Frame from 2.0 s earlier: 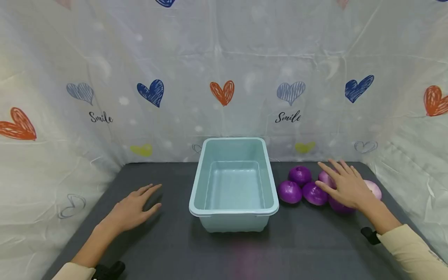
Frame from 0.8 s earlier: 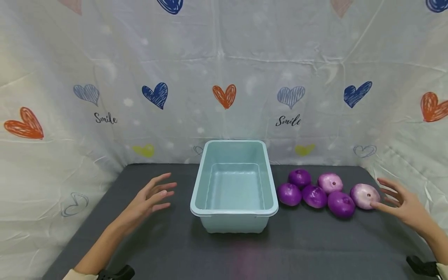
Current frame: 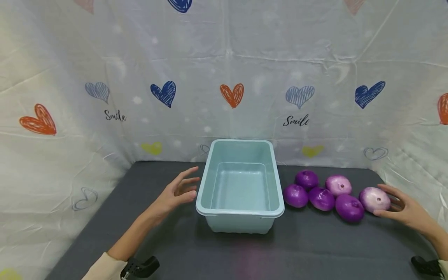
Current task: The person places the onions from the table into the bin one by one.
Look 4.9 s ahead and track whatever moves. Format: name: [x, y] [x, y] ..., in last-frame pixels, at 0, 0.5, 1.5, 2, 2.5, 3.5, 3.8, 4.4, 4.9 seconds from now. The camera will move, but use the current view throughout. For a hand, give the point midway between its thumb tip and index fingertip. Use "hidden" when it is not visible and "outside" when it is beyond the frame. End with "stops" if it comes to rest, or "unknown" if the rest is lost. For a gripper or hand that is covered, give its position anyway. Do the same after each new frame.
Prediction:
purple and white onion: [374, 200] [373, 200] [374, 186] [353, 177] [331, 174] [301, 160] [290, 159] [269, 160] [239, 205]
left hand: [184, 179] [190, 182] [194, 181] stops
right hand: [357, 195] [352, 196] [355, 180] [337, 175] [317, 171] [287, 157] [276, 156] [257, 157] [265, 158]

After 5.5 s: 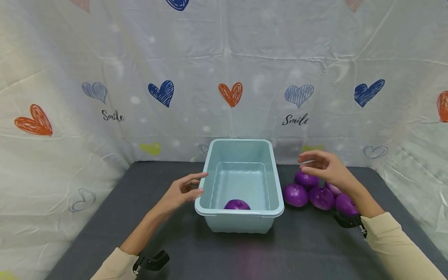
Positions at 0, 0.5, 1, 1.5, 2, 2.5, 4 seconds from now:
dark purple onion: [347, 205] [347, 205] [347, 205] [347, 205] [349, 207] [349, 207] [330, 183]
right hand: [286, 162] [307, 167] [328, 180] [338, 193] [332, 200] [332, 199] [315, 176]

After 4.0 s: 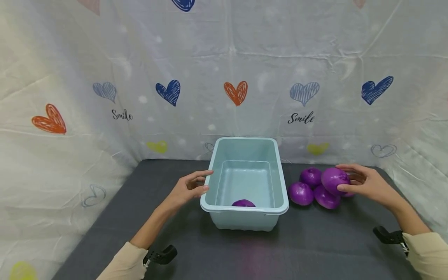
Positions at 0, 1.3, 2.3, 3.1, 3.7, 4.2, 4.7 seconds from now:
dark purple onion: [335, 181] [299, 164] [271, 160] [255, 191] stops
right hand: [320, 175] [286, 158] [259, 155] [270, 157] [298, 162] [325, 168] [333, 176]

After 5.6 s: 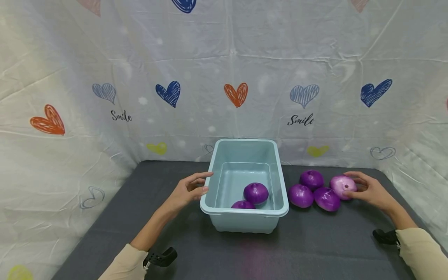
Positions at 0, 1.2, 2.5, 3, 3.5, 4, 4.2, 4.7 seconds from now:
pinkish purple onion: [343, 187] [351, 184] [328, 171] [313, 165] [300, 159] [283, 154] [276, 152] [267, 152]
right hand: [327, 182] [335, 179] [313, 165] [299, 160] [287, 154] [270, 148] [264, 147] [258, 144]

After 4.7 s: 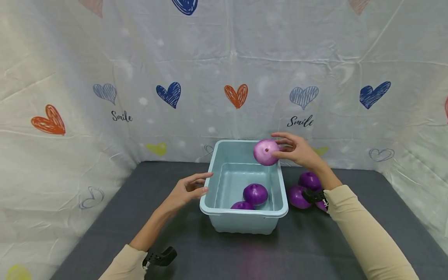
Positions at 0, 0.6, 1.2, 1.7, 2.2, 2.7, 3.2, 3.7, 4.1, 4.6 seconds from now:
pinkish purple onion: [267, 152] [232, 177] stops
dark purple onion: [309, 181] [309, 181] [309, 181] [309, 181] [309, 181] [310, 181] [313, 178] [318, 175] [319, 174] [320, 171]
right hand: [258, 145] [272, 149] [288, 156] [298, 167] [297, 173] [295, 177] [297, 174] [303, 171] [305, 170] [306, 168]

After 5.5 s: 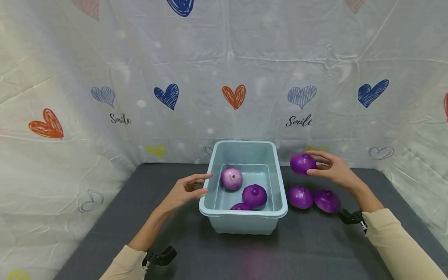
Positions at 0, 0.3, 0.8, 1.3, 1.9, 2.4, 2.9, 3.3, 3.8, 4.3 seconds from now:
dark purple onion: [303, 164] [296, 161] [289, 151] [277, 147] [264, 155] [252, 176] stops
right hand: [291, 161] [285, 158] [278, 149] [267, 145] [259, 144] [274, 149] [297, 161] [308, 175] [314, 190] [312, 196]

